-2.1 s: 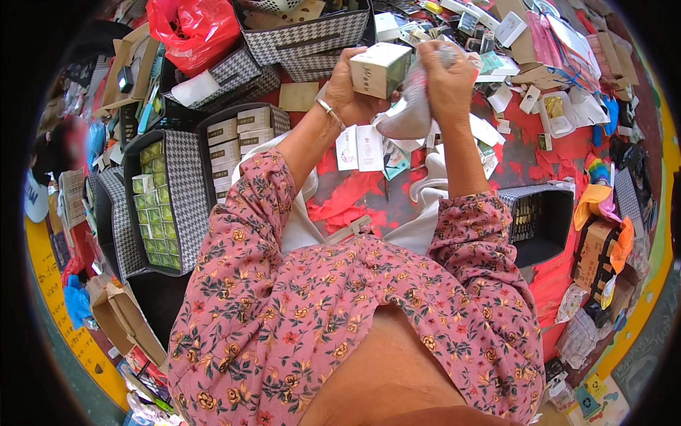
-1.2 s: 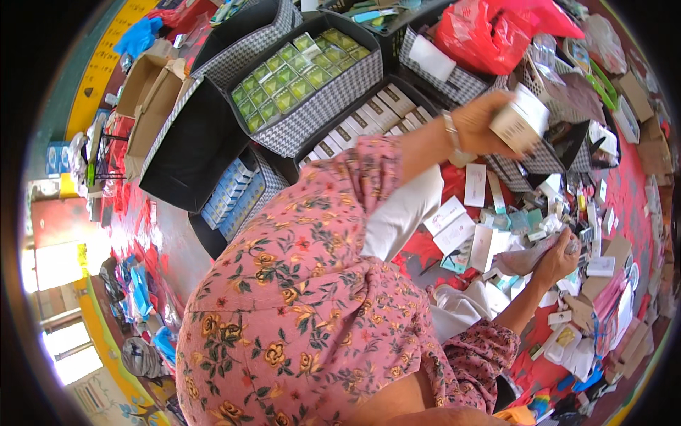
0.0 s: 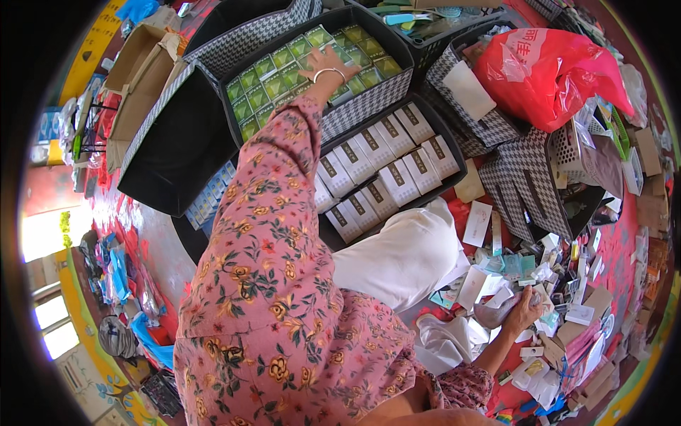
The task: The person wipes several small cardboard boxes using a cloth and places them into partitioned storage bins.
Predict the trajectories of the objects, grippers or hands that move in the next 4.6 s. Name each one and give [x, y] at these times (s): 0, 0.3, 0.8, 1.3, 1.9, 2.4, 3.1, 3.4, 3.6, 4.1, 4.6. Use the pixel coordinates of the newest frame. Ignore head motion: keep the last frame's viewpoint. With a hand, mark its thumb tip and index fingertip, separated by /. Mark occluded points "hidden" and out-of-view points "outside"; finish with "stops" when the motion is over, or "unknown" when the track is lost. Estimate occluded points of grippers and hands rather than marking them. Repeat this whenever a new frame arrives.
small green and white box: [334, 81] [346, 72] hidden hidden hidden hidden hidden hidden hidden hidden hidden
grey cloth: [502, 308] [510, 311] [504, 317] [463, 318] [509, 304] [463, 371] [471, 317] [473, 327] [499, 323] [499, 342] [543, 342]
white box with yin-yang logo: hidden hidden hidden [505, 308] [505, 308] [505, 308] [505, 300] [501, 310] [523, 311] [532, 312] [549, 301]
left hand: [353, 69]/[329, 52] [364, 68]/[354, 49] [349, 54]/[335, 45] [482, 85]/[497, 39] [496, 315]/[504, 310] [450, 310]/[464, 301] [449, 308]/[459, 304] [448, 313]/[456, 308] [458, 307]/[472, 303] [545, 299]/[542, 306] [550, 272]/[547, 287]
right hand: [532, 286]/[526, 292] [541, 293]/[536, 297] [527, 315]/[533, 305] [490, 287]/[492, 285] [522, 297]/[518, 295] [487, 355]/[482, 361] [485, 299]/[490, 305] [490, 308]/[488, 311] [513, 307]/[507, 305] [533, 320]/[528, 309] [570, 342]/[563, 339]

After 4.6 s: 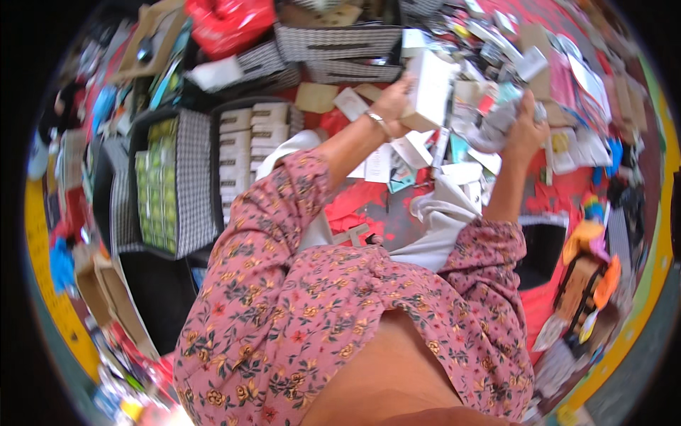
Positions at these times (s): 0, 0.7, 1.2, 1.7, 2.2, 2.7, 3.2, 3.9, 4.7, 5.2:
grey cloth: [498, 126] [498, 126] [490, 134] [461, 130] [428, 112] [496, 122] [504, 128] [482, 154] [467, 113] [428, 122]
white box with yin-yang logo: [428, 91] [447, 147] [431, 111] [446, 111] [427, 138] [444, 123] [455, 145] [459, 129] [441, 125] [436, 94]
left hand: [415, 72]/[440, 83] [430, 119]/[439, 136] [418, 95]/[436, 102] [431, 96]/[446, 102] [426, 103]/[446, 113] [441, 127]/[443, 102] [436, 162]/[445, 117] [441, 119]/[446, 125] [431, 104]/[443, 122] [416, 88]/[434, 107]
right hand: [523, 95]/[515, 101] [495, 104]/[502, 114] [517, 105]/[508, 111] [463, 96]/[460, 100] [424, 101]/[431, 88] [524, 95]/[515, 95] [516, 103]/[514, 105] [497, 111]/[488, 95] [482, 86]/[486, 85] [421, 114]/[423, 105]

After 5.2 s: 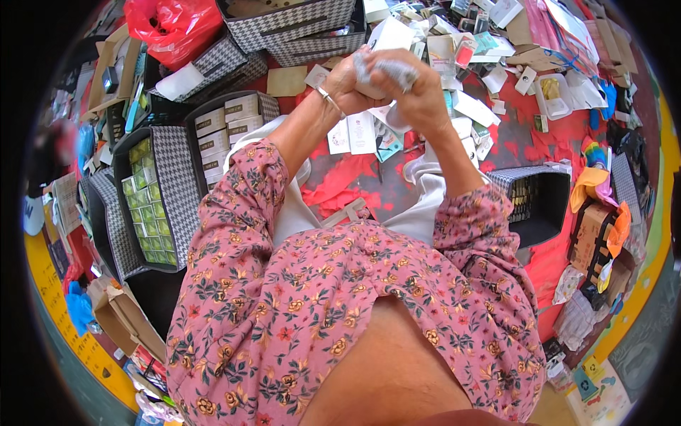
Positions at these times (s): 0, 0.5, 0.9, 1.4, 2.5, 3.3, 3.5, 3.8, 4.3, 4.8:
grey cloth: [387, 77] [408, 100] [421, 81] [421, 92] [411, 96] [448, 61] [426, 58] [417, 71] [437, 104] [397, 98]
white box with yin-yang logo: [387, 45] [382, 66] [386, 46] [400, 44] [390, 87] [400, 73] [403, 96] [399, 105] [394, 77] [384, 38]
left hand: [371, 47]/[395, 62] [366, 53]/[393, 63] [381, 46]/[371, 32] [373, 33]/[392, 36] [385, 60]/[400, 71] [400, 76]/[406, 69] [406, 97]/[411, 76] [405, 101]/[410, 78] [393, 74]/[401, 61] [357, 30]/[366, 27]
right hand: [376, 70]/[377, 60] [399, 72]/[404, 66] [441, 38]/[434, 41] [422, 50]/[422, 44] [403, 58]/[411, 49] [449, 38]/[450, 37] [415, 51]/[423, 43] [411, 63]/[419, 53] [431, 50]/[425, 61] [421, 56]/[405, 56]

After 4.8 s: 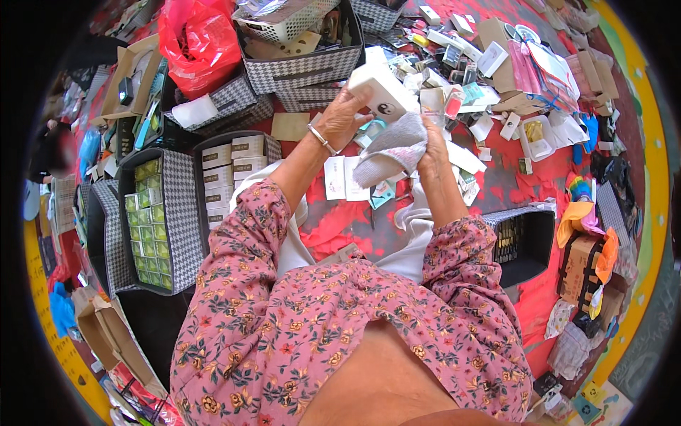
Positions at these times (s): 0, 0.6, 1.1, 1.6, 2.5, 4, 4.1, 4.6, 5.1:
grey cloth: [392, 149] [441, 127] [436, 126] [398, 150] [401, 129] [427, 130] [422, 135] [409, 164] [420, 147]
white box with yin-yang logo: [383, 94] [376, 116] [386, 131] [366, 118] [377, 138] [384, 119] [393, 114] [369, 86] [410, 100]
left hand: [361, 86]/[368, 82] [376, 101]/[386, 96] [391, 125]/[395, 112] [358, 84]/[381, 95] [376, 112]/[397, 123] [393, 121]/[383, 106] [398, 114]/[392, 108] [361, 77]/[374, 80] [380, 87]/[385, 89]
right hand: [414, 111]/[400, 111] [470, 92]/[465, 93] [433, 100]/[441, 104] [379, 113]/[388, 117] [396, 111]/[406, 107] [445, 93]/[448, 97] [443, 93]/[443, 95] [408, 114]/[411, 117] [425, 100]/[422, 102]

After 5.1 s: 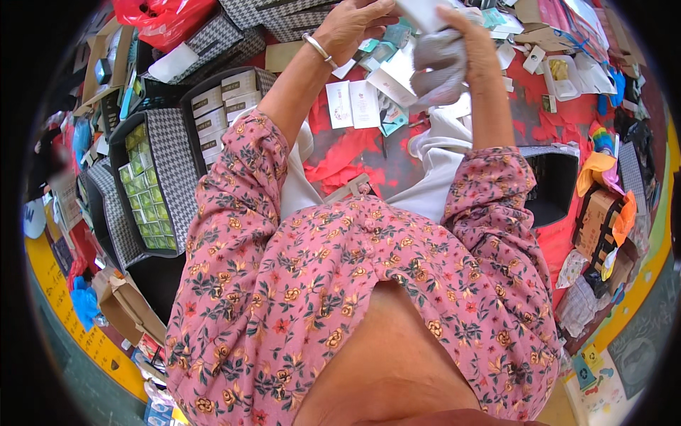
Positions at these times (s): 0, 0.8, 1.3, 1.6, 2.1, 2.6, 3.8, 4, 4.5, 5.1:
grey cloth: [438, 66] [472, 68] [452, 78] [443, 90] [428, 110] [431, 95] [360, 14] [363, 9] [470, 41] [394, 52]
white box with yin-yang logo: [424, 13] [447, 9] [431, 51] [423, 60] [409, 63] [408, 65] hidden hidden [415, 55] hidden
left hand: outside/[392, 1] [419, 45]/[419, 46] [444, 85]/[432, 72] [422, 121]/[422, 111] [403, 116]/[402, 109] [396, 113]/[397, 107] [365, 110]/[366, 100] [363, 114]/[364, 102] [404, 70]/[399, 47] outside
right hand: [443, 13]/[439, 17] [474, 30]/[469, 31] [447, 68]/[445, 72] [429, 74]/[433, 78] [422, 82]/[433, 70] [421, 84]/[430, 76] outside outside [477, 5]/[476, 12] [380, 48]/[397, 19]

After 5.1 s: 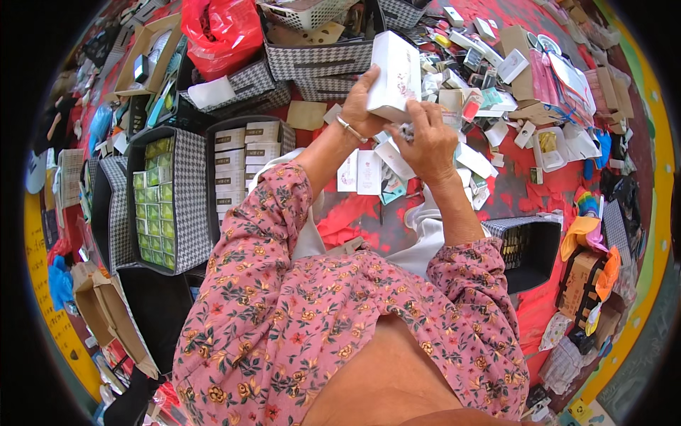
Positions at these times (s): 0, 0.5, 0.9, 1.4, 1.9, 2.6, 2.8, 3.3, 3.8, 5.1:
grey cloth: [404, 131] [447, 113] [469, 100] [462, 102] [472, 125] [464, 125] [473, 116] [471, 109] [469, 142] [432, 139]
wide white box with pink floral print: [395, 77] [425, 100] [443, 128] [441, 135] [436, 100] [419, 89] [422, 95] [448, 137] [446, 124] [436, 106]
left hand: [377, 65]/[405, 70] [398, 84]/[423, 95] [410, 102]/[430, 113] [411, 111]/[431, 121] [387, 75]/[427, 90] [385, 71]/[418, 79] [410, 96]/[419, 89] [425, 143]/[433, 118] [418, 137]/[431, 106] [414, 131]/[396, 73]
right hand: [394, 126]/[410, 104] [454, 97]/[455, 95] [473, 84]/[478, 75] [455, 91]/[456, 79] [507, 105]/[489, 95] [502, 101]/[482, 94] [508, 99]/[499, 93] [471, 92]/[479, 92] [472, 129]/[465, 87] [458, 95]/[441, 96]

